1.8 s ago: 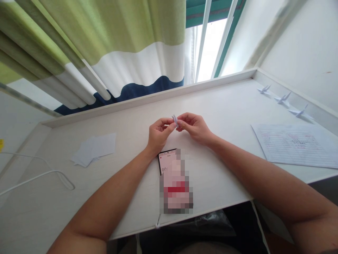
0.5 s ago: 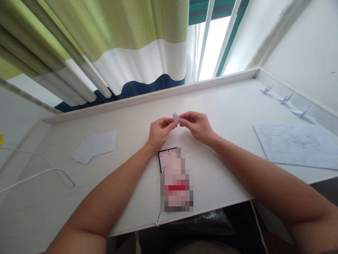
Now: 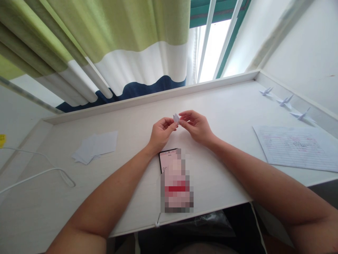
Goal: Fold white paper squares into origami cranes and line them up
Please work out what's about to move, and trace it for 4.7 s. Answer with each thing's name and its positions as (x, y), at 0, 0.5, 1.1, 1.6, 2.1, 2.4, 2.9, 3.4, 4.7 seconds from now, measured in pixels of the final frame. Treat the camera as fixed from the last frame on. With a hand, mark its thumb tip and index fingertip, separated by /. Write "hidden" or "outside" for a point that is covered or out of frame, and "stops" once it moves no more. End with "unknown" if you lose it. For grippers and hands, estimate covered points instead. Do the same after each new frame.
white folded paper crane: (176, 120) (177, 121) (177, 121) (178, 123) (177, 122) (178, 122) (178, 121) (181, 125) (181, 128)
left hand: (180, 123)/(176, 123) (182, 125)/(169, 124) (182, 125)/(169, 125) (178, 125)/(174, 125) (182, 125)/(173, 126) (182, 125)/(171, 126) (182, 125)/(172, 125) (185, 128)/(173, 125) (183, 128)/(181, 126)
right hand: (178, 121)/(178, 117) (179, 124)/(174, 119) (178, 126)/(178, 127) (179, 126)/(176, 128) (179, 125)/(182, 122) (177, 125)/(181, 119) (181, 121)/(180, 117) (182, 123)/(178, 119) (186, 127)/(184, 131)

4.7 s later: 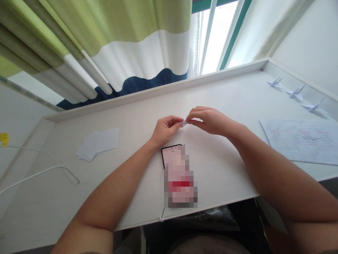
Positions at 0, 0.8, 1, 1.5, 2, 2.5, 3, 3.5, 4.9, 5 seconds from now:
right hand: (188, 122)/(187, 126) (184, 125)/(187, 127) (183, 123)/(187, 124) (185, 118)/(184, 113) (184, 120)/(183, 121) stops

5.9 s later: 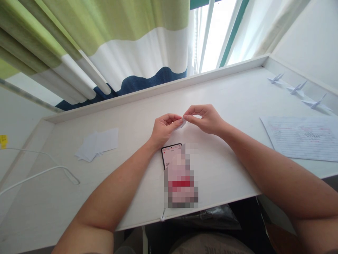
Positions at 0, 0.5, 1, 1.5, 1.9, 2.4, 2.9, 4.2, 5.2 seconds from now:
white folded paper crane: (183, 122) (184, 118) (184, 121) (185, 122) (183, 119) (178, 117) (179, 119) (179, 120) (182, 121)
left hand: (186, 120)/(181, 120) (185, 119)/(181, 119) (186, 121)/(181, 120) (187, 121)/(182, 121) (186, 120)/(183, 118) (179, 115)/(175, 116) (178, 113)/(176, 113) (181, 124)/(179, 117) (174, 120)/(182, 113)
right hand: (184, 117)/(184, 120) (187, 110)/(185, 116) (186, 118)/(186, 119) (185, 119)/(187, 120) (182, 115)/(183, 118) (175, 122)/(178, 124) (177, 123)/(183, 127) (180, 126)/(185, 128) (180, 128)/(181, 129)

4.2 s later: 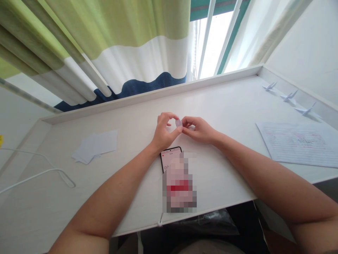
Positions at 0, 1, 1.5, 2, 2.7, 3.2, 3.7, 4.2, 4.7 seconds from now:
white folded paper crane: (178, 123) (181, 125) (181, 128) (180, 127) (180, 118) stops
left hand: (180, 128)/(178, 121) (174, 124)/(181, 117) (178, 123)/(179, 123) (179, 122)/(178, 121) stops
right hand: (179, 129)/(184, 132) (179, 132)/(180, 132) (181, 134)/(181, 136) (181, 132)/(180, 132) (180, 123)/(183, 121) (180, 120)/(184, 118) (181, 123)/(178, 120) (183, 122)/(178, 121) (181, 121)/(180, 124)

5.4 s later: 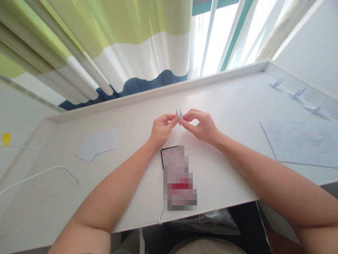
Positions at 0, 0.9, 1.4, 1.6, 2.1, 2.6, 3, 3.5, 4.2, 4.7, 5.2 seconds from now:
left hand: (181, 118)/(178, 119) (183, 120)/(179, 123) (183, 119)/(178, 123) (183, 120)/(180, 124) (179, 118)/(177, 115) (178, 119)/(176, 118) (176, 119)/(176, 120) (177, 117)/(176, 119) (177, 118)/(175, 118) (178, 117)/(175, 119) (179, 116)/(171, 116)

